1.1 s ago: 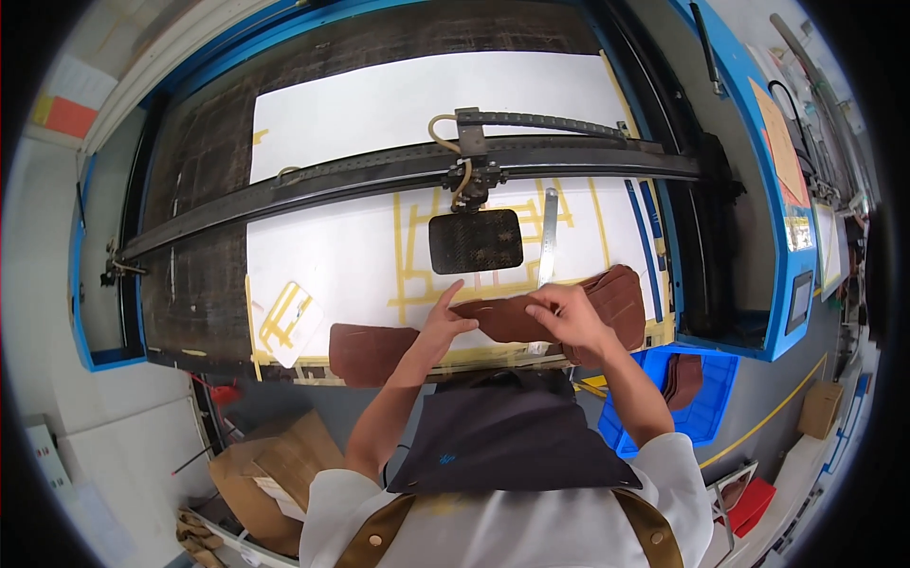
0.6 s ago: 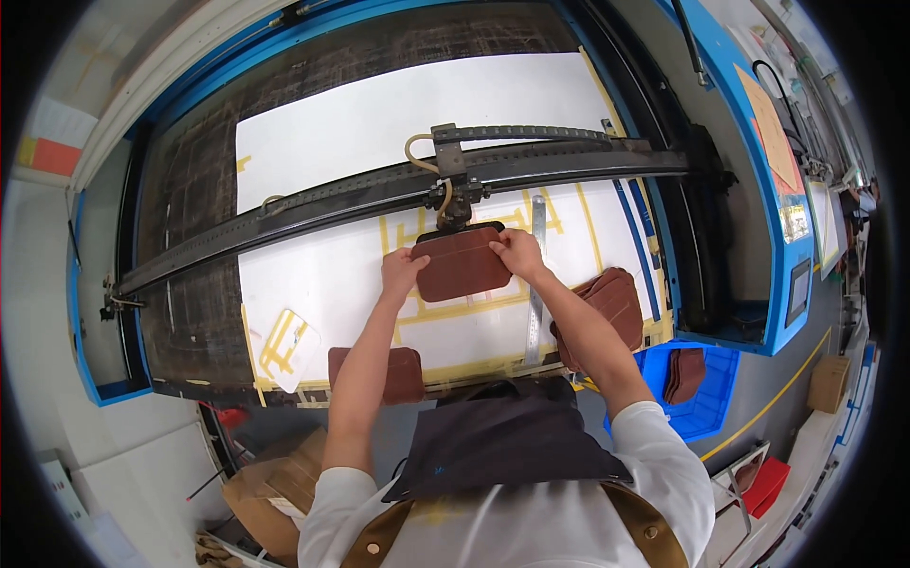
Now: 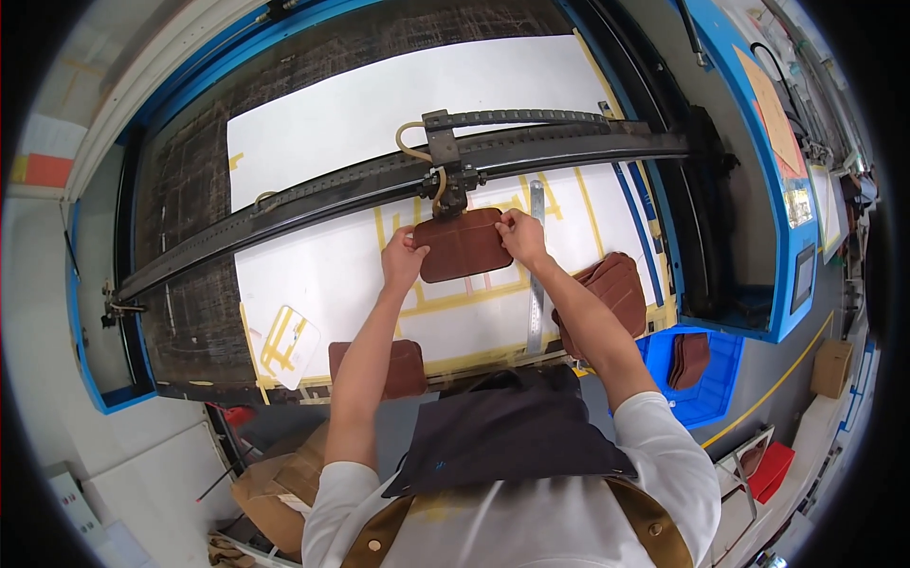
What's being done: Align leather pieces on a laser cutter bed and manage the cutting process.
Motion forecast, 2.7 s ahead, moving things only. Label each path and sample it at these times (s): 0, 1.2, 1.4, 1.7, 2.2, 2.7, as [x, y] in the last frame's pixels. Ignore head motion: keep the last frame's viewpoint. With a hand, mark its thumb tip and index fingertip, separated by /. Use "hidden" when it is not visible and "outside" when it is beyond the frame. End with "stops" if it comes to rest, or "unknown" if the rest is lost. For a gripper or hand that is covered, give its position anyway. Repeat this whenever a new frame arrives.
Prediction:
steel ruler: [537, 268] [511, 269] [483, 276] [477, 281] stops
left hand: [426, 249]/[413, 228] [463, 260]/[454, 234] [456, 271]/[456, 254] [458, 280]/[466, 262] [457, 265]/[475, 248] [462, 276]/[480, 259]
right hand: [498, 223]/[504, 222] [511, 277]/[517, 253] [481, 280]/[486, 251] [477, 286]/[481, 249] [493, 253]/[493, 234] [489, 215]/[500, 200]

